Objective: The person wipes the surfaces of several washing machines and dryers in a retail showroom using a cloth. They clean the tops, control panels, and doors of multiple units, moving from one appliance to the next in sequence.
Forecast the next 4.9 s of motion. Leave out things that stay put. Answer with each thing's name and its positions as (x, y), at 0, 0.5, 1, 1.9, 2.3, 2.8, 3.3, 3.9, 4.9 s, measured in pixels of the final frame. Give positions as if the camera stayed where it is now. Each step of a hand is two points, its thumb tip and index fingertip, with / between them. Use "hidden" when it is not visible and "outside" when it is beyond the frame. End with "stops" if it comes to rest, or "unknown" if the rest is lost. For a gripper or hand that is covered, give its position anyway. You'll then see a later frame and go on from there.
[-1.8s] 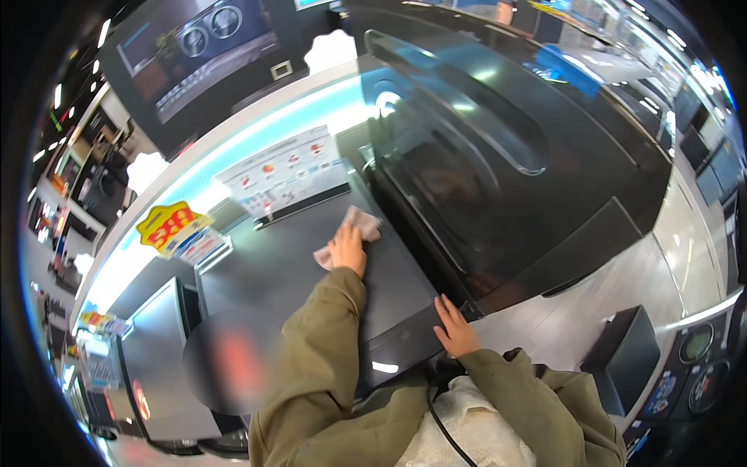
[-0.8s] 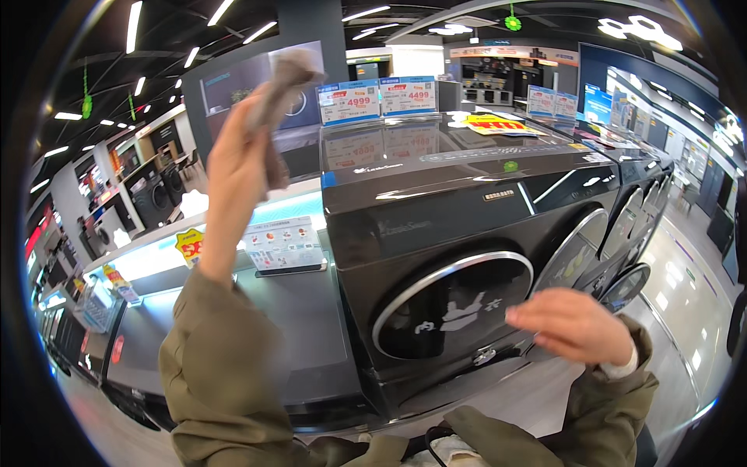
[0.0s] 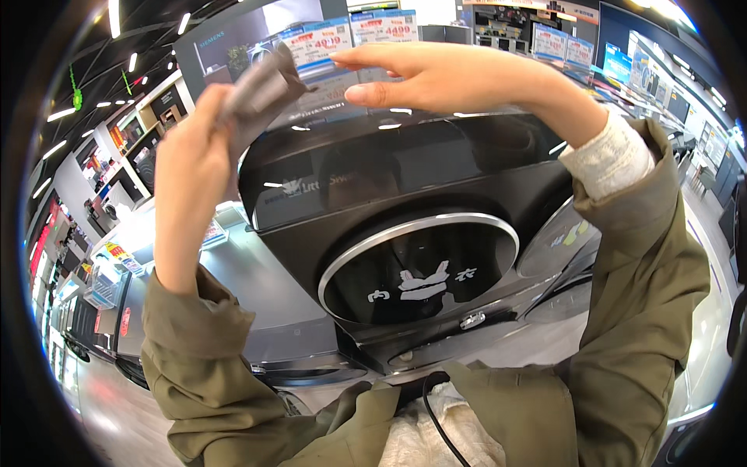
pale pinkish-grey cleaning cloth: (261, 96) (337, 117) (565, 98) (521, 102) (555, 126) (587, 145) (345, 323) (372, 330) (565, 280)
left hand: (222, 120)/(234, 99) (289, 142)/(297, 104) (553, 99)/(559, 96) (503, 105)/(513, 106) (527, 128)/(556, 121) (560, 149)/(581, 128) (324, 343)/(305, 302) (378, 336)/(358, 324) (554, 280)/(555, 267)
right hand: (354, 99)/(342, 57) (467, 135)/(428, 87) (595, 127)/(571, 99) (582, 99)/(560, 88) (590, 95)/(570, 86) (601, 104)/(583, 80) unknown

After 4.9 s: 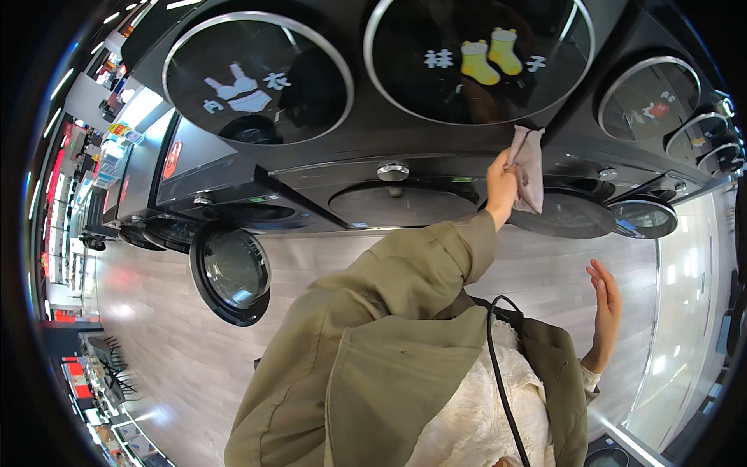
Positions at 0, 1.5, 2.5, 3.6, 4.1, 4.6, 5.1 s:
pale pinkish-grey cleaning cloth: (526, 169) (422, 188) (523, 260) (669, 194) (628, 151) (519, 169) (547, 167)
left hand: (511, 163)/(516, 147) (405, 183)/(408, 180) (510, 277)/(520, 231) (572, 263)/(578, 258) (541, 270)/(547, 265) (527, 264)/(532, 259) (550, 260)/(553, 253)
right hand: (599, 279)/(595, 261) (530, 268)/(525, 252) (550, 266)/(522, 249) (664, 192)/(665, 182) (606, 156)/(626, 149) (521, 180)/(523, 155) (554, 169)/(547, 160)

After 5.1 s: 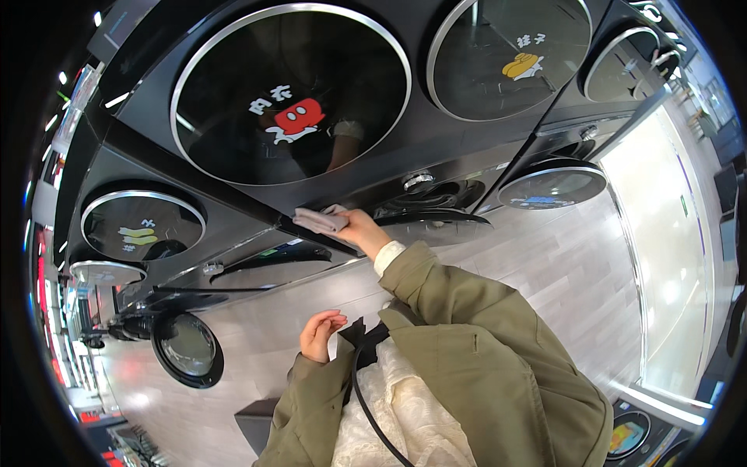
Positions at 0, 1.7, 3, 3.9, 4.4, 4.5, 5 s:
pale pinkish-grey cleaning cloth: (319, 221) (478, 181) (596, 108) (525, 159) (587, 120) (606, 116) (651, 168)
left hand: (325, 324)/(332, 314) (415, 260)/(425, 255) (525, 226)/(529, 222) (531, 210)/(535, 205) (580, 198)/(582, 195) (585, 195)/(587, 192) (571, 140)/(564, 142)
right hand: (329, 219)/(319, 213) (486, 178)/(480, 165) (584, 121)/(595, 110) (533, 158)/(514, 150) (599, 120)/(582, 112) (617, 117)/(600, 111) (656, 169)/(650, 163)

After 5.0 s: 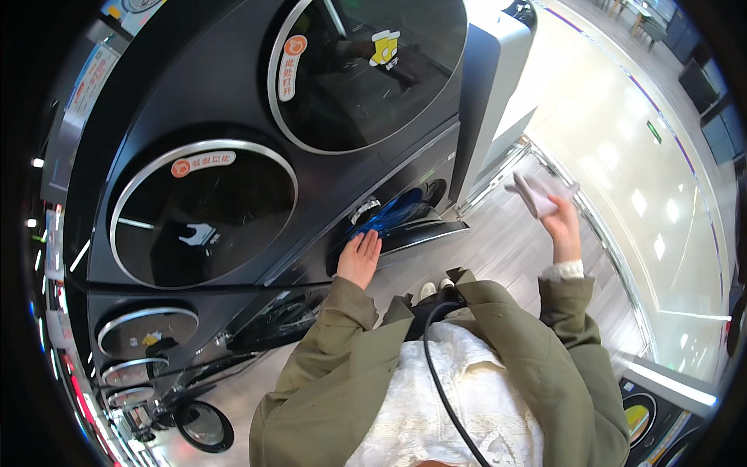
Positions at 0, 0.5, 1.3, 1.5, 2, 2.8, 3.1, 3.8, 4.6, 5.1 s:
pale pinkish-grey cleaning cloth: (540, 193) (590, 274) (627, 228) (630, 213) (651, 158) (635, 84) (615, 65) (546, 9) outside outside
left hand: (353, 235)/(361, 229) (344, 219)/(356, 217) (506, 179)/(506, 177) (545, 145)/(543, 146) (531, 20)/(523, 1) (499, 26)/(481, 19) (507, 26)/(494, 12) (546, 44)/(530, 41) (566, 24)/(557, 18) (562, 42)/(554, 35)
right hand: (548, 194)/(542, 180) (596, 281)/(592, 274) (637, 230)/(631, 224) (641, 217)/(635, 211) (660, 160)/(652, 156) (642, 82)/(635, 82) (621, 62)/(613, 62) (549, 3)/(541, 6) outside outside

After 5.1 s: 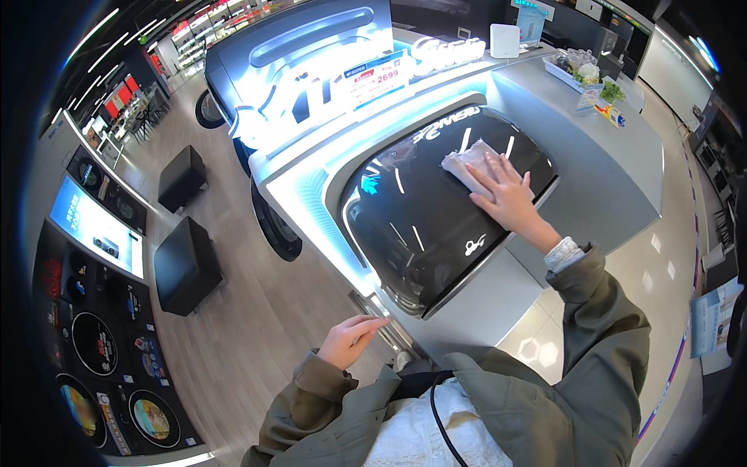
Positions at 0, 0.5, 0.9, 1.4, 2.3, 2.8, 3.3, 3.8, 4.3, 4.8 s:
pale pinkish-grey cleaning cloth: (472, 166) (374, 201) (439, 140) (371, 205) (460, 146) (405, 261) (511, 139) (436, 183) (428, 180) (357, 242)
left hand: (375, 331)/(388, 320) (378, 333)/(388, 321) (389, 337)/(399, 324) (380, 342)/(391, 330) (389, 334)/(396, 321) (360, 328)/(367, 314) (376, 337)/(384, 324) (402, 233)/(405, 214) (476, 209)/(459, 181) (364, 253)/(356, 248)
right hand: (472, 198)/(469, 169) (363, 229)/(352, 227) (451, 144)/(438, 135) (355, 234)/(340, 227) (449, 150)/(447, 139) (410, 299)/(405, 297) (525, 145)/(517, 136) (419, 224)/(408, 188) (498, 174)/(487, 164) (511, 203)/(498, 193)

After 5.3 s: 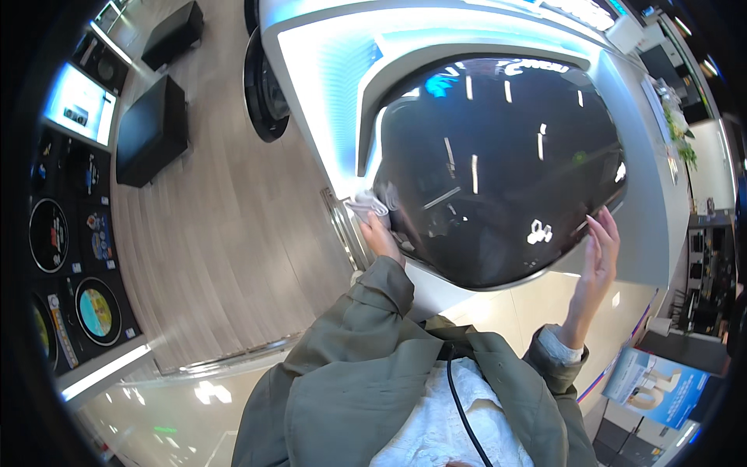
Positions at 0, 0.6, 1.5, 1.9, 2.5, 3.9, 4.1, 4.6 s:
pale pinkish-grey cleaning cloth: (369, 209) (549, 209) (457, 112) (585, 158) (610, 144) (476, 183) (430, 144) (377, 192)
left hand: (369, 212)/(371, 207) (523, 253)/(532, 246) (459, 121)/(446, 96) (577, 170)/(585, 157) (608, 154)/(613, 147) (493, 236)/(486, 225) (448, 192)/(438, 175) (377, 199)/(369, 186)
right hand: (595, 237)/(591, 219) (612, 293)/(611, 281) (611, 334)/(611, 326) (598, 353)/(601, 345) (589, 356)/(591, 349) (566, 284)/(559, 270) (579, 293)/(572, 276) (573, 332)/(571, 318)

